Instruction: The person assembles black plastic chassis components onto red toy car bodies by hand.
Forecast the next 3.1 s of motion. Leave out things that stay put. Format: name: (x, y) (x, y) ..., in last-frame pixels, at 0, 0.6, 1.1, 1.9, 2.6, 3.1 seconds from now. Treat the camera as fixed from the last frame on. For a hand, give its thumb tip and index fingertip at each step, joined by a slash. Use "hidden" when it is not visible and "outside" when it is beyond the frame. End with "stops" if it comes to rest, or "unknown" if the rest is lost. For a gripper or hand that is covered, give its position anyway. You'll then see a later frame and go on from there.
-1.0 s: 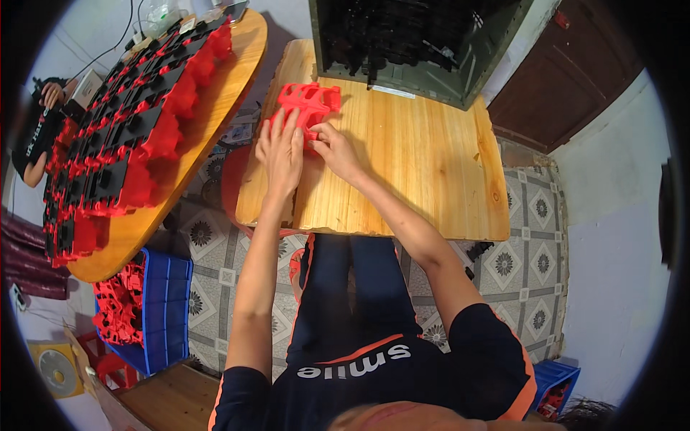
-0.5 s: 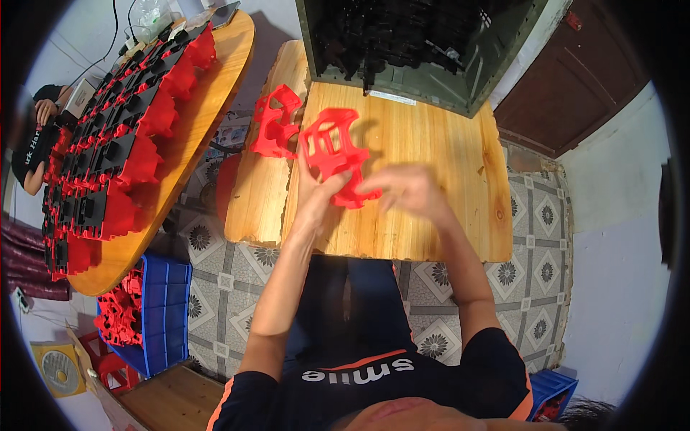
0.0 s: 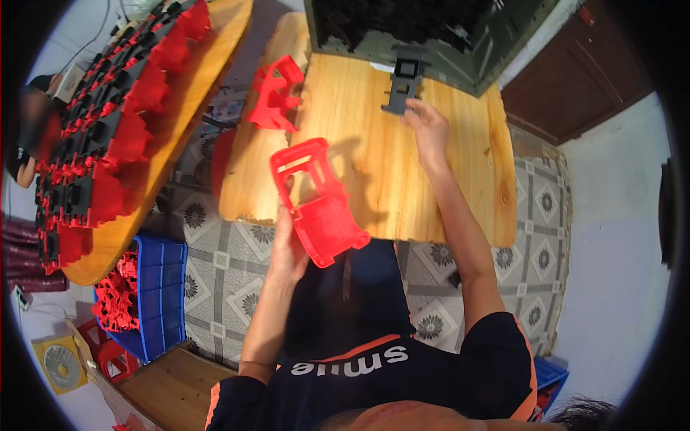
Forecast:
red toy car body: (318, 201) (316, 213) (308, 238) (278, 230) (291, 86) (291, 84)
red toy car body: (276, 96) (276, 96) (276, 96) (276, 96) (373, 123) (339, 186)
black plastic chassis: (403, 84) (409, 145) (322, 245) (278, 228) (286, 76) (288, 76)
left hand: (276, 204)/(298, 181) (282, 210)/(292, 184) (288, 219)/(300, 183) (271, 220)/(262, 190) (273, 65)/(282, 70) (341, 192)/(303, 161)
right hand: (407, 110)/(406, 100) (406, 160)/(407, 144) (358, 253)/(337, 243) (300, 251)/(303, 184) (401, 157)/(400, 151) (362, 84)/(360, 77)

